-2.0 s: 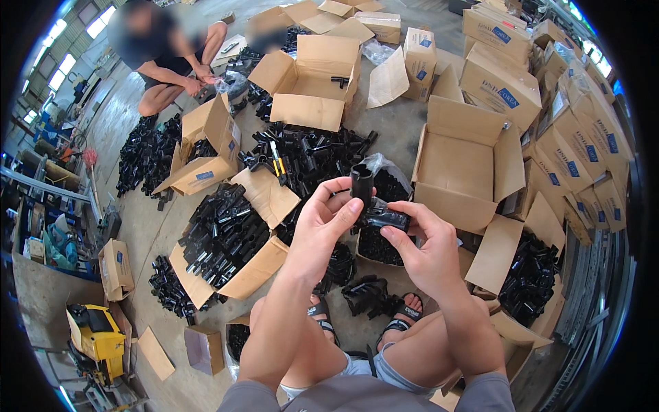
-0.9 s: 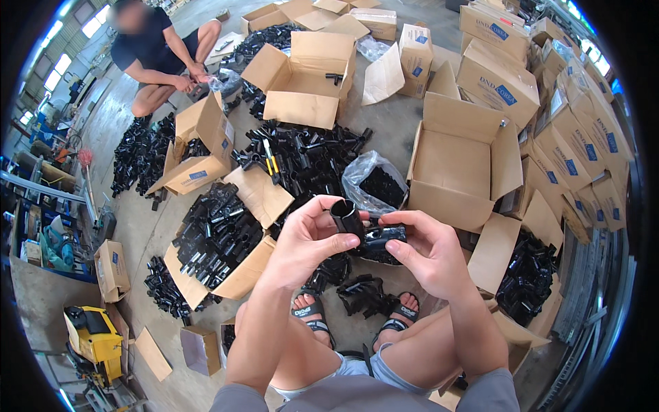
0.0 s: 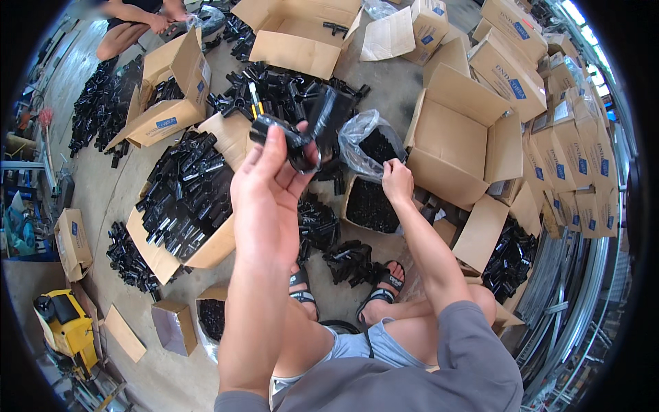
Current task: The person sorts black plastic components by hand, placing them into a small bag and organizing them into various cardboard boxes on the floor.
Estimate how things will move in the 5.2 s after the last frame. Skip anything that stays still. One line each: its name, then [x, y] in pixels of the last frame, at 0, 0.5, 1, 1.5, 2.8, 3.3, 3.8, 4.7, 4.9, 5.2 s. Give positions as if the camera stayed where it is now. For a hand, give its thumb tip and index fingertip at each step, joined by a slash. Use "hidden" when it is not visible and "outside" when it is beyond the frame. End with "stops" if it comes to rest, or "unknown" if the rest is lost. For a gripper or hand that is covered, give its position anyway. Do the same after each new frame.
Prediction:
black pipe joint connector: [307, 134] [320, 135] [327, 127] [353, 147] [429, 207] [421, 203] [407, 202] [385, 186] [373, 170] [356, 154]
left hand: [272, 129]/[285, 126] [305, 131]/[301, 127] [293, 126]/[308, 123] [313, 149]/[336, 137] [421, 232]/[410, 177] [411, 233]/[401, 177] [398, 197]/[395, 177] [378, 181]/[378, 166] [367, 174]/[364, 158] [341, 148]/[333, 137]
right hand: [386, 165]/[387, 166] [386, 150]/[386, 148] [397, 146]/[394, 142] [431, 195]/[436, 171] [449, 222]/[449, 197] [450, 221]/[429, 193] [416, 198]/[405, 186] [395, 183]/[389, 166] [398, 154]/[383, 148] [368, 218]/[377, 211]

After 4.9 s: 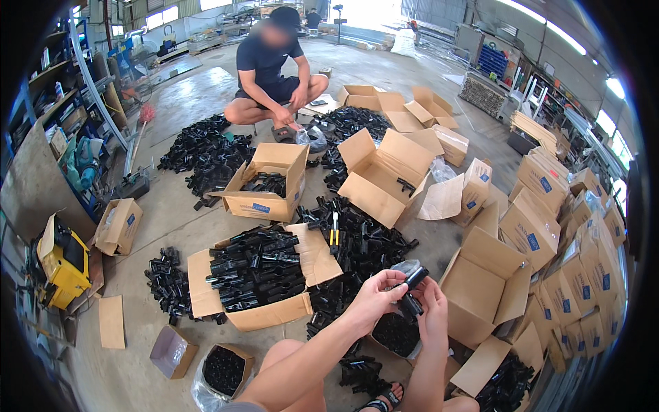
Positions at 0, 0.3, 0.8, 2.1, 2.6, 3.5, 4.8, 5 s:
black pipe joint connector: [409, 289] [402, 275] [403, 275] [429, 280] [432, 281] [435, 287] stops
left hand: [406, 286]/[406, 279] [395, 270]/[392, 264] [397, 270]/[392, 264] [425, 295]/[417, 279] [427, 299]/[420, 282] [428, 302]/[424, 285] [435, 305]/[433, 287] [435, 306]/[432, 288]
right hand: [426, 284]/[418, 280] [390, 341]/[398, 337] [396, 340]/[399, 337] [436, 297]/[439, 289] [437, 299]/[441, 294] [442, 302]/[447, 296] stops

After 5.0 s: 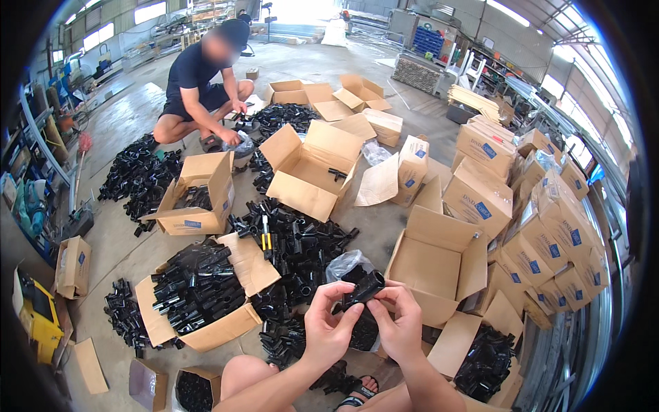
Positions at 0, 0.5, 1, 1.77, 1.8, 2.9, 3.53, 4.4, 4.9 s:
black pipe joint connector: [361, 289] [360, 291] [362, 289] [361, 287] [360, 285] outside hidden hidden hidden
left hand: [361, 306]/[352, 288] [359, 306]/[350, 288] [359, 305]/[350, 285] [359, 303]/[350, 284] [360, 302]/[350, 283] [317, 332]/[320, 308] [298, 328]/[290, 331] [287, 361]/[287, 359] [283, 355]/[281, 352]
right hand: [370, 303]/[376, 293] [368, 303]/[371, 297] [372, 302]/[376, 294] [378, 301]/[381, 288] [380, 301]/[384, 286] outside [486, 371]/[472, 373] [452, 400]/[449, 393] [350, 353]/[351, 352]

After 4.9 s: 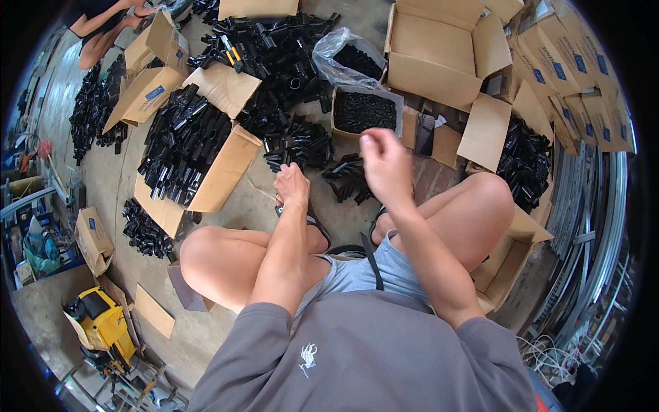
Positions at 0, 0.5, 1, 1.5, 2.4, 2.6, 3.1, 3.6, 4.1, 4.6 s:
black pipe joint half: hidden [293, 174] [287, 136] [306, 13] [389, 79] [391, 78] [394, 94] [385, 100] stops
black pipe joint half: hidden [344, 178] [334, 136] outside [403, 62] [409, 62] [409, 81] [396, 83] stops
left hand: [297, 175]/[294, 173] [292, 184]/[289, 178] [265, 127]/[277, 129] [314, 15]/[335, 13] [404, 88]/[398, 56] [410, 88]/[402, 57] [403, 107]/[395, 68] [387, 117]/[387, 88] [384, 121]/[384, 94] [386, 119]/[390, 92]
right hand: [367, 137]/[368, 138] [343, 192]/[345, 186] [342, 142]/[338, 135] outside [407, 68]/[397, 59] [415, 72]/[404, 62] [409, 84]/[402, 72] [398, 88]/[391, 77] [397, 88]/[393, 87] [397, 88]/[393, 84]

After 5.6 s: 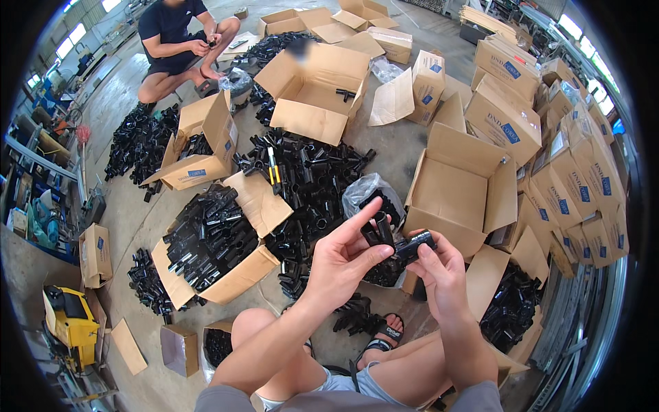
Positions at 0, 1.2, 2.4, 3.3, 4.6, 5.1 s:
black pipe joint half: [379, 236] [304, 197] [303, 180] [298, 200] [335, 226] [332, 216]
black pipe joint half: [410, 247] [311, 200] [321, 168] [332, 195] [344, 214] [340, 200]
small black bolt: hidden hidden [354, 173] [340, 216] hidden hidden
left hand: [388, 249]/[378, 201] [317, 206]/[320, 201] [284, 175]/[299, 172] [290, 200]/[293, 181] [331, 209]/[342, 205] [326, 199]/[335, 209]
right hand: [425, 244]/[415, 232] [409, 200]/[398, 197] [364, 174]/[365, 165] [345, 209]/[351, 199] [339, 220]/[339, 211] [336, 208]/[340, 198]

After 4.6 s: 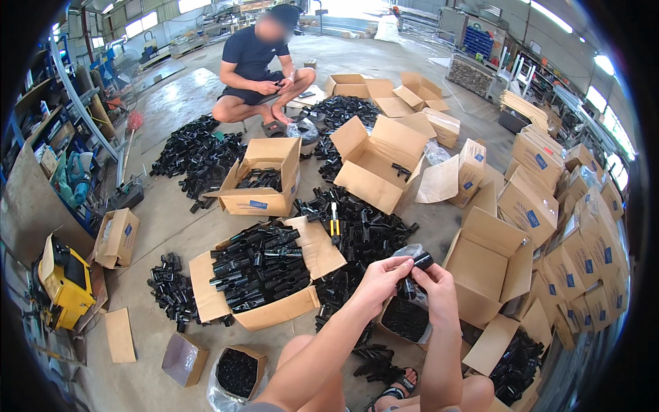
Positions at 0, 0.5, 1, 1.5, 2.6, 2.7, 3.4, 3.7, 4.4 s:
black pipe joint half: [409, 275] [409, 267] [401, 255] [407, 255] [426, 262] [429, 263] [431, 267] [436, 268] [438, 269]
black pipe joint half: [417, 267] [418, 256] [408, 263] [414, 263] [430, 262] [434, 262] [436, 267] [441, 268] [443, 269]
left hand: [411, 261]/[415, 261] [410, 252]/[412, 262] [396, 246]/[396, 254] [401, 247]/[401, 252] [425, 272]/[418, 266] [429, 272]/[421, 265] [430, 277]/[424, 266] [436, 279]/[430, 267] [438, 279]/[432, 268]
right hand: [415, 270]/[413, 264] [414, 261]/[415, 254] [400, 325]/[407, 321] [402, 322]/[404, 320] [433, 276]/[437, 271] [436, 275]/[440, 269] [441, 280]/[444, 275] [445, 280]/[446, 279] [447, 280]/[450, 275]

